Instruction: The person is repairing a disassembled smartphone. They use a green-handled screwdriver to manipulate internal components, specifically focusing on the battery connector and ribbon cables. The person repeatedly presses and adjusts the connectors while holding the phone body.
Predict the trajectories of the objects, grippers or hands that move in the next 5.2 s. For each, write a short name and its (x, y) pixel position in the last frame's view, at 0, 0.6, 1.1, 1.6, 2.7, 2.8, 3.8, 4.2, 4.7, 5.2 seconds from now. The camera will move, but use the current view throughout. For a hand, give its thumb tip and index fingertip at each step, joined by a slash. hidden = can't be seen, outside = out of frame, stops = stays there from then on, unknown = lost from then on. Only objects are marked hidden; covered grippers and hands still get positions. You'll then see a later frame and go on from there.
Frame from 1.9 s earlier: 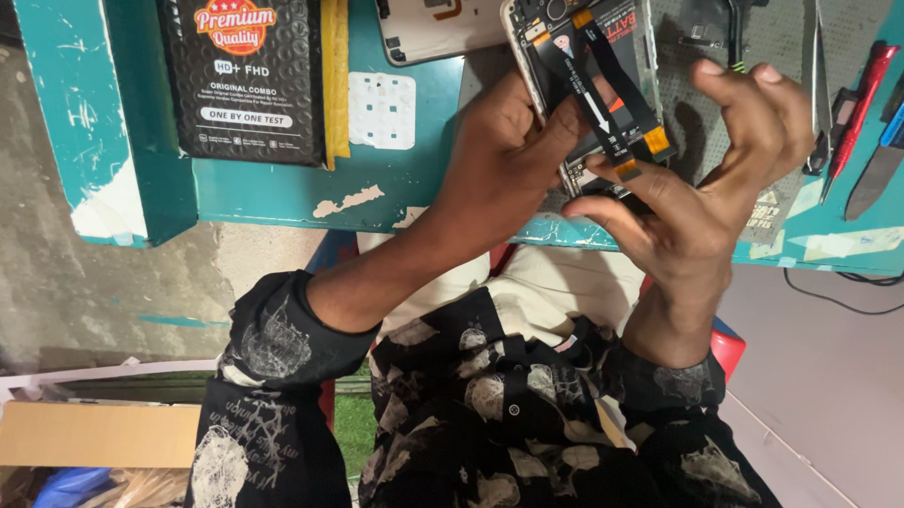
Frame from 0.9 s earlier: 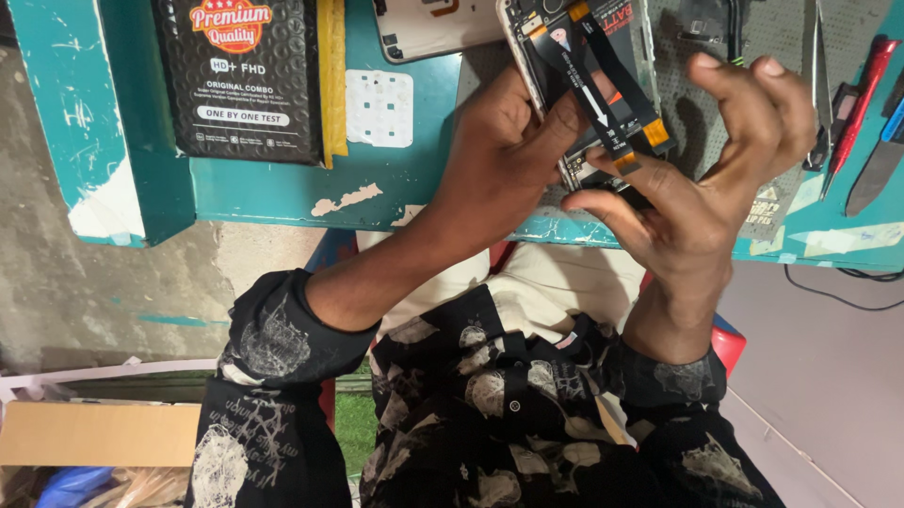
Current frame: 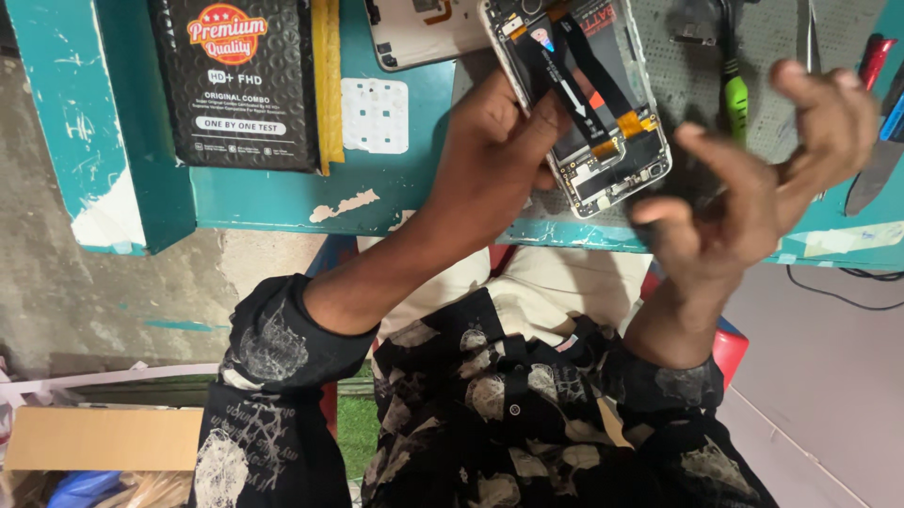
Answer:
green and black handled tool: (734, 93) (734, 93) (734, 93) (734, 93) (734, 144) (723, 140) (715, 132) (713, 136) (738, 135) (734, 125)
right hand: (626, 206)/(689, 129) (749, 110)/(767, 100) (772, 118)/(800, 99) (763, 107)/(823, 84) (670, 153)/(683, 134) (659, 156)/(670, 134) (671, 135)/(657, 149) (686, 143)/(660, 147) (691, 142)/(688, 130) (683, 133)/(676, 141)

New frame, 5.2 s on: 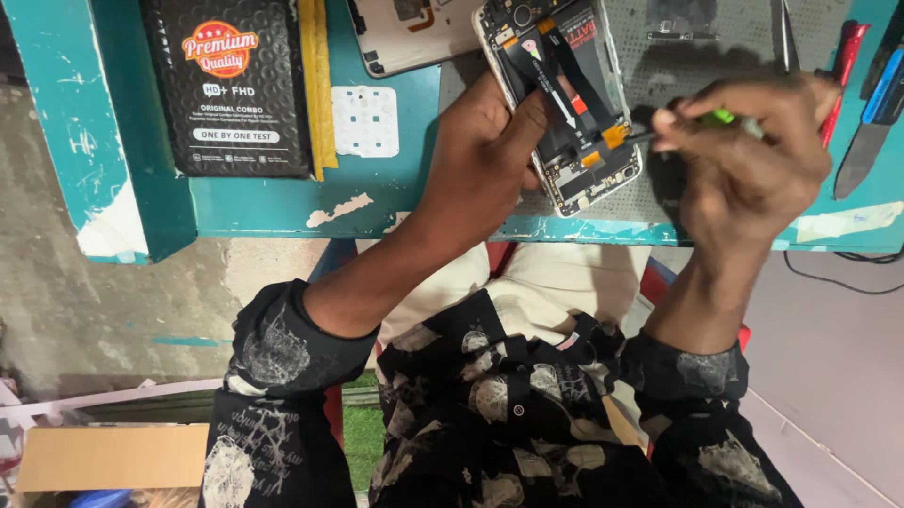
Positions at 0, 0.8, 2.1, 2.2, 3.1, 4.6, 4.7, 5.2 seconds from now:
opened smartphone body: (559, 92) (560, 87) (560, 82) (561, 81) (559, 85) (547, 76) stops
green and black handled tool: (718, 119) (743, 142) hidden hidden hidden hidden hidden hidden
right hand: (664, 129)/(657, 137) (737, 166)/(766, 135) (606, 177)/(625, 157) (611, 177)/(625, 144) (605, 160)/(618, 141) (619, 173)/(603, 140) (620, 179)/(600, 132) (622, 178)/(605, 142)

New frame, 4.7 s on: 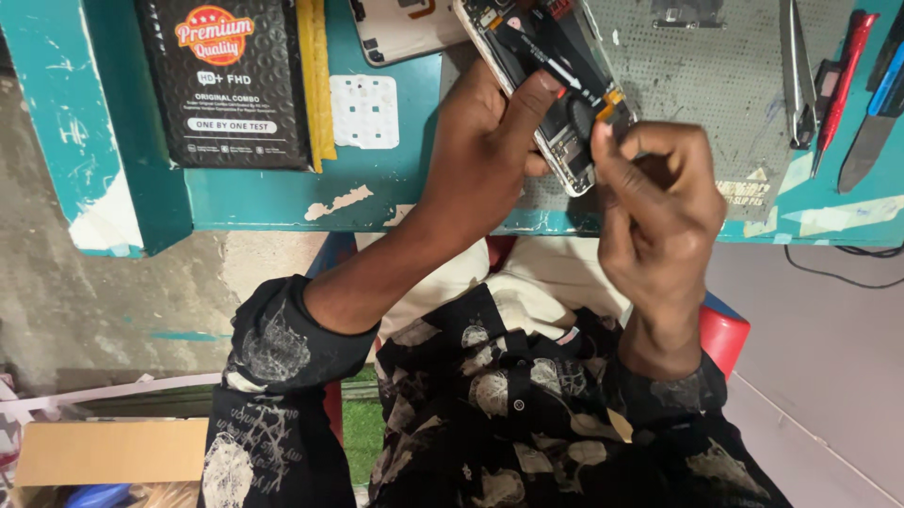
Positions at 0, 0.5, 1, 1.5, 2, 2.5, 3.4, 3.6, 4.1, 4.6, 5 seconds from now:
green and black handled tool: hidden hidden hidden (674, 103) (616, 163) (599, 153) hidden hidden hidden hidden hidden
right hand: (620, 174)/(601, 127) (623, 173)/(606, 136) (629, 180)/(610, 126) (668, 141)/(665, 107) (619, 188)/(621, 158) (604, 165)/(616, 133) (596, 167)/(595, 135) (597, 159)/(593, 134) (595, 156)/(598, 134) (603, 165)/(595, 135) (610, 179)/(589, 126)

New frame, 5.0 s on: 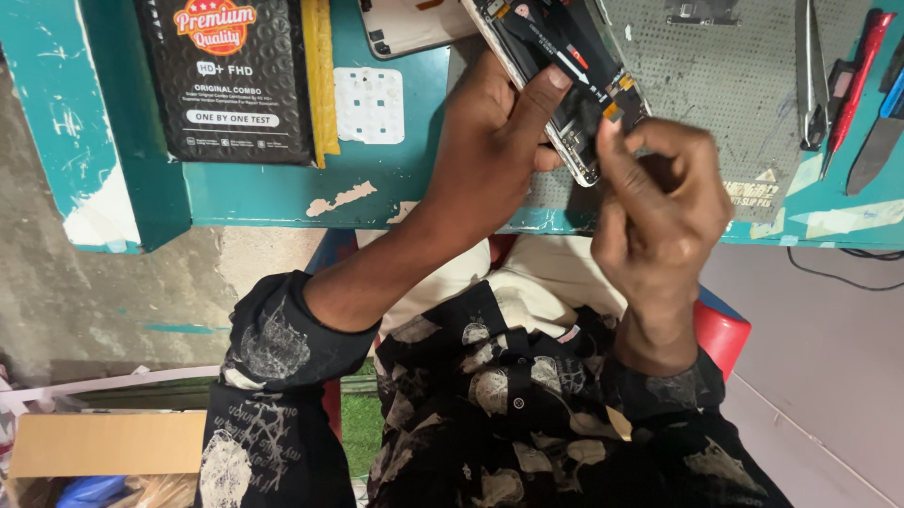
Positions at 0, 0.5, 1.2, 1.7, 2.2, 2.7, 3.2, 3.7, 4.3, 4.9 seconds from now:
opened smartphone body: (558, 61) (560, 63) (569, 63) (564, 52) (572, 40) (569, 50) (571, 51) (570, 53) (563, 50) (558, 44)
green and black handled tool: hidden hidden hidden hidden hidden (696, 131) (638, 157) (657, 142) (613, 135) (608, 134)
left hand: (558, 71)/(565, 62) (554, 76)/(562, 63) (558, 76)/(569, 59) (558, 71)/(567, 58) (562, 67)/(568, 44) (567, 74)/(568, 45) (579, 108)/(571, 57) (572, 78)/(574, 56) (569, 75)/(569, 60) (574, 83)/(568, 55)
right hand: (622, 174)/(603, 119) (619, 169)/(589, 126) (632, 163)/(590, 139) (648, 159)/(617, 111) (640, 169)/(599, 133) (687, 152)/(710, 119) (643, 180)/(658, 145) (658, 169)/(679, 131) (626, 158)/(629, 122) (673, 182)/(627, 130)

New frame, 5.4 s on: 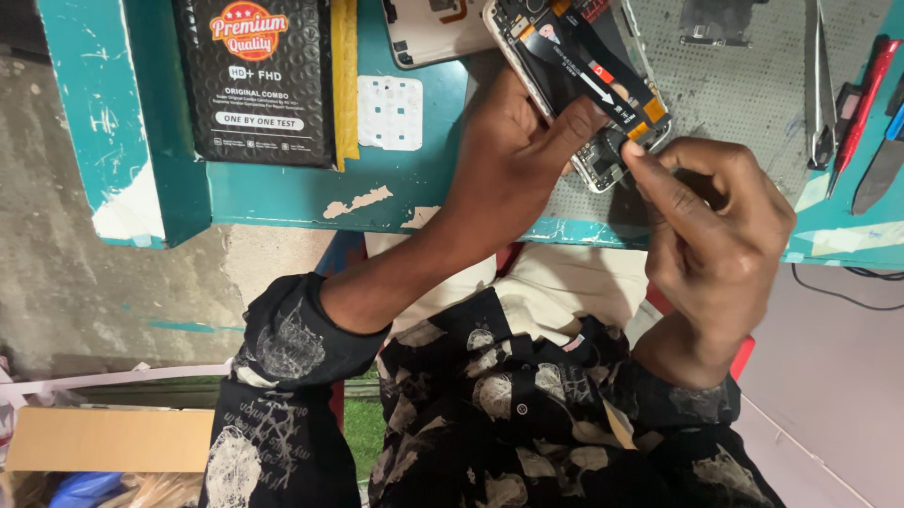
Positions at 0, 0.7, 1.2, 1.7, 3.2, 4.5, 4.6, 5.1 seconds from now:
opened smartphone body: (578, 69) (576, 69) (577, 68) (580, 81) (621, 131) (591, 48) (593, 49) (606, 61)
green and black handled tool: (617, 152) hidden hidden (668, 162) outside stops
left hand: (593, 107)/(586, 78) (589, 98)/(585, 77) (584, 94)/(586, 72) (592, 100)/(584, 76) (616, 166)/(609, 136) (550, 71)/(555, 28) (546, 72)/(548, 17) (564, 106)/(565, 37)
right hand: (666, 200)/(638, 150) (647, 175)/(608, 157) (667, 160)/(612, 157) (732, 175)/(700, 167) (693, 83)/(689, 47) (689, 69)/(667, 19) (689, 67)/(666, 22) (714, 64)/(689, 25)

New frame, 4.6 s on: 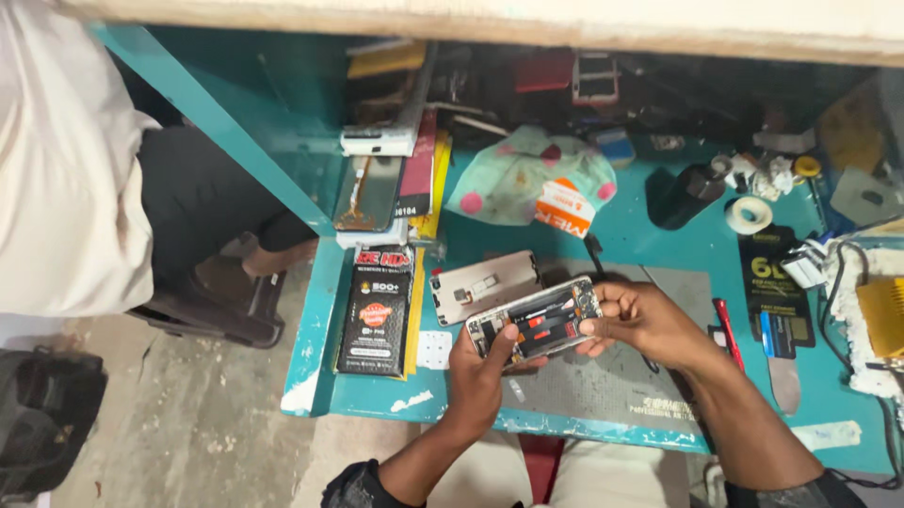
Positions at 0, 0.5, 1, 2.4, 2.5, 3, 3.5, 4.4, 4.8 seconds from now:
opened smartphone body: (535, 322) (541, 325) (545, 329) (548, 323) (548, 322) (543, 319) (550, 325) (560, 345) (564, 345)
left hand: (510, 328)/(512, 310) (520, 341)/(519, 317) (523, 340)/(523, 321) (519, 337)/(509, 306) (520, 338)/(512, 309) (525, 341)/(508, 304) (559, 361)/(514, 301) (564, 374)/(538, 321) (566, 374)/(544, 326)
right hand: (585, 327)/(571, 311) (592, 325)/(579, 311) (595, 332)/(575, 300) (584, 347)/(576, 316) (584, 355)/(570, 327) (579, 382)/(563, 371) (579, 393)/(561, 374) (583, 347)/(581, 338) (586, 348)/(584, 339)

